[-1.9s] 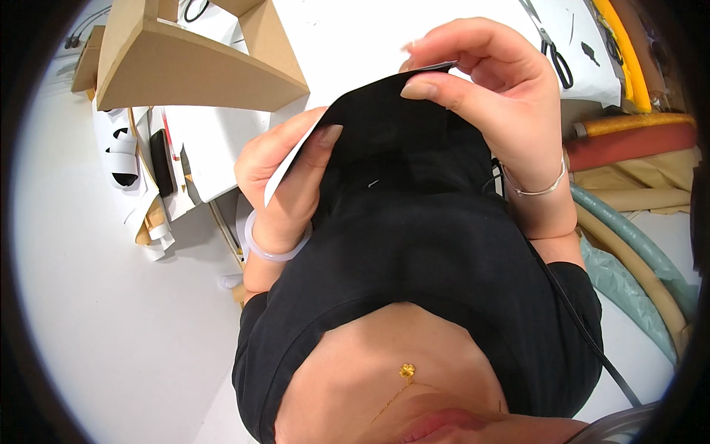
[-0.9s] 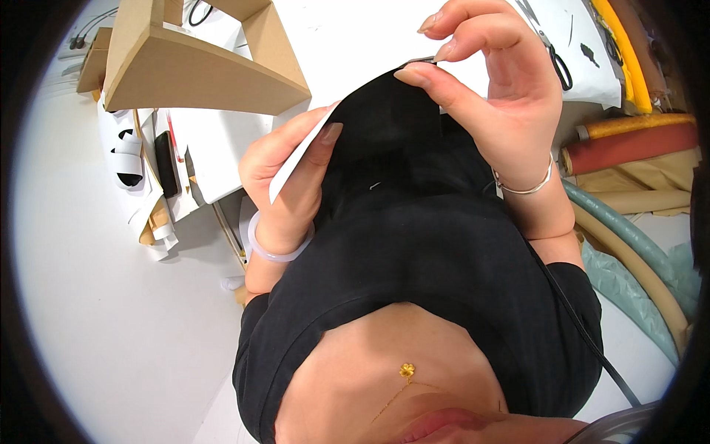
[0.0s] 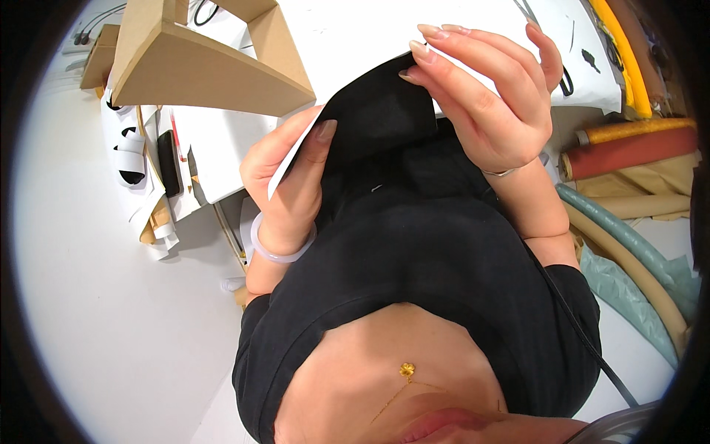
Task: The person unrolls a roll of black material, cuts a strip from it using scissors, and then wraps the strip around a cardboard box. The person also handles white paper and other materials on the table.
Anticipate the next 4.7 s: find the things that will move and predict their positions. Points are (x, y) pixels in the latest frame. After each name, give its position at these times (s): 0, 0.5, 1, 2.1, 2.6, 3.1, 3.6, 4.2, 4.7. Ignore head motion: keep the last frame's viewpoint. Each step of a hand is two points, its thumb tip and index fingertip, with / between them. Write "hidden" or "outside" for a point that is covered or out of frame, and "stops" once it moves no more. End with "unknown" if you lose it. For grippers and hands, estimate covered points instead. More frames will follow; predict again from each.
black adhesive sheet with white backing: (369, 111) (370, 111) (340, 172) (331, 179) (345, 197) (358, 202) (355, 184) (382, 195) (345, 231)
left hand: (328, 129)/(321, 106) (330, 127)/(324, 102) (281, 117)/(348, 110) (313, 123)/(327, 102) (315, 161)/(326, 115) (363, 193)/(369, 176) (319, 137)/(324, 144) (327, 140)/(334, 140) (283, 222)/(304, 187)
right hand: (422, 73)/(420, 54) (420, 67)/(428, 50) (372, 104)/(367, 97) (397, 160)/(403, 167) (410, 171)/(400, 181) (417, 180)/(403, 178) (435, 198)/(420, 201) (456, 167)/(460, 175) (431, 197)/(433, 209)

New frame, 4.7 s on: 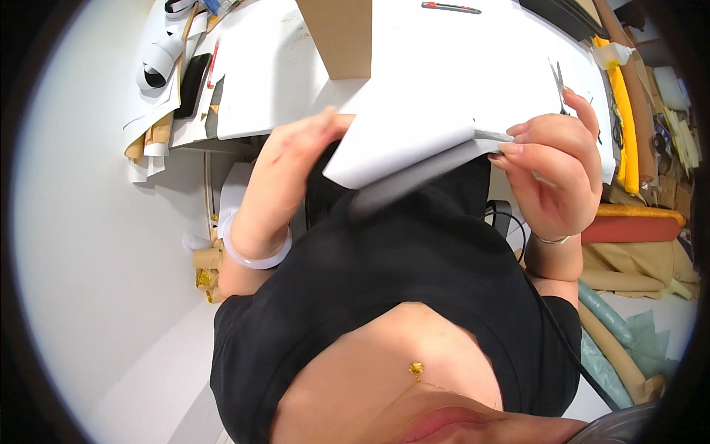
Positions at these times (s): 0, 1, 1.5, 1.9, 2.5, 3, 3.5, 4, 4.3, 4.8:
black adhesive sheet with white backing: (410, 161) (418, 172) (449, 118) (430, 59) (438, 30) (438, 30) (442, 24) (439, 21) stops
brown cardboard box frame: (338, 28) outside outside stops
left hand: (343, 140)/(364, 125) (342, 32)/(340, 16) (291, 98)/(322, 31) (339, 64)/(324, 40) (343, 22)/(330, 21) (352, 16)/(341, 31) (356, 16)/(336, 29) (355, 20)/(334, 27) (352, 24)/(328, 32) (342, 25)/(309, 40)
right hand: (491, 154)/(506, 148) (513, 152)/(543, 141) (526, 73)/(561, 63) (510, 37)/outside (511, 10)/(511, 3) (511, 7)/(510, 5) (508, 4)/(511, 7) (506, 2)/(513, 6) (504, 2)/(514, 7) outside/(508, 5)

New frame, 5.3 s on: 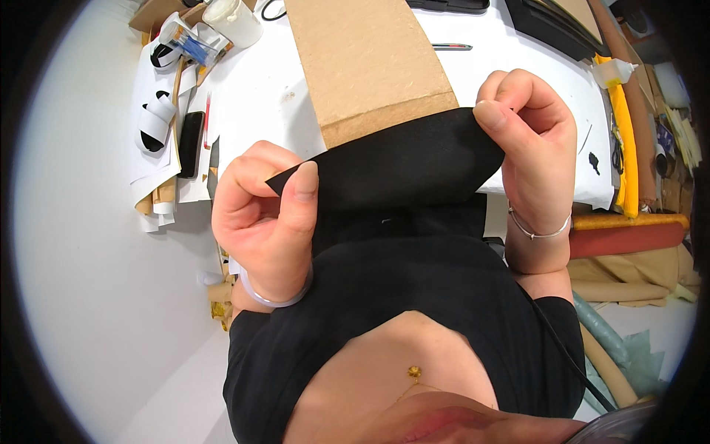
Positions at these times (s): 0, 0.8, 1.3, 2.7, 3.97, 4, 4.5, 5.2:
left hand: (315, 172)/(277, 201) (316, 160)/(281, 192) (317, 150)/(282, 192) (338, 132)/(287, 182) (199, 135)/(273, 101) (197, 138)/(270, 101) (318, 142)/(299, 132) (316, 133)/(295, 172)
right hand: (472, 112)/(497, 122) (461, 106)/(497, 116) (463, 99)/(504, 116) (449, 103)/outside (449, 83)/(444, 10) (449, 83)/(443, 9) (449, 93)/(435, 65) (430, 106)/(434, 25)

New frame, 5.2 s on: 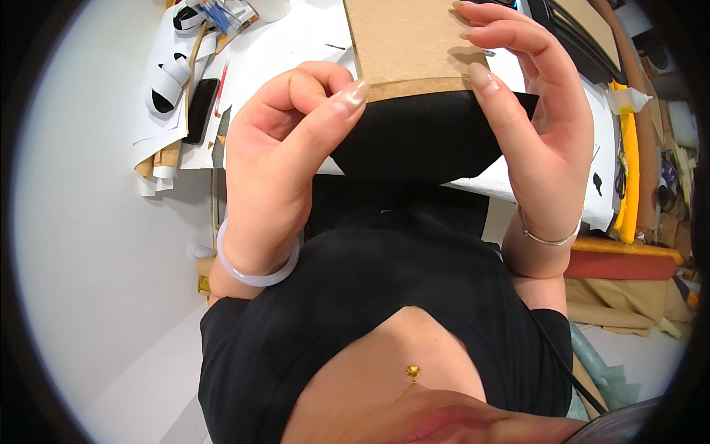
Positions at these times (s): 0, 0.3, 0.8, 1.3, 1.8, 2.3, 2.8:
left hand: (355, 97)/(327, 132) (358, 107)/(328, 138) (361, 95)/(328, 125) (361, 96)/(333, 121) (347, 92)/(328, 127) (291, 100)/(322, 123) (238, 132)/(271, 72)
right hand: (470, 89)/(481, 20) (472, 85)/(482, 22) (472, 79)/(483, 19) (454, 90)/(480, 23) (412, 116)/(430, 40) (505, 64)/(535, 15) (506, 95)/(500, 103)

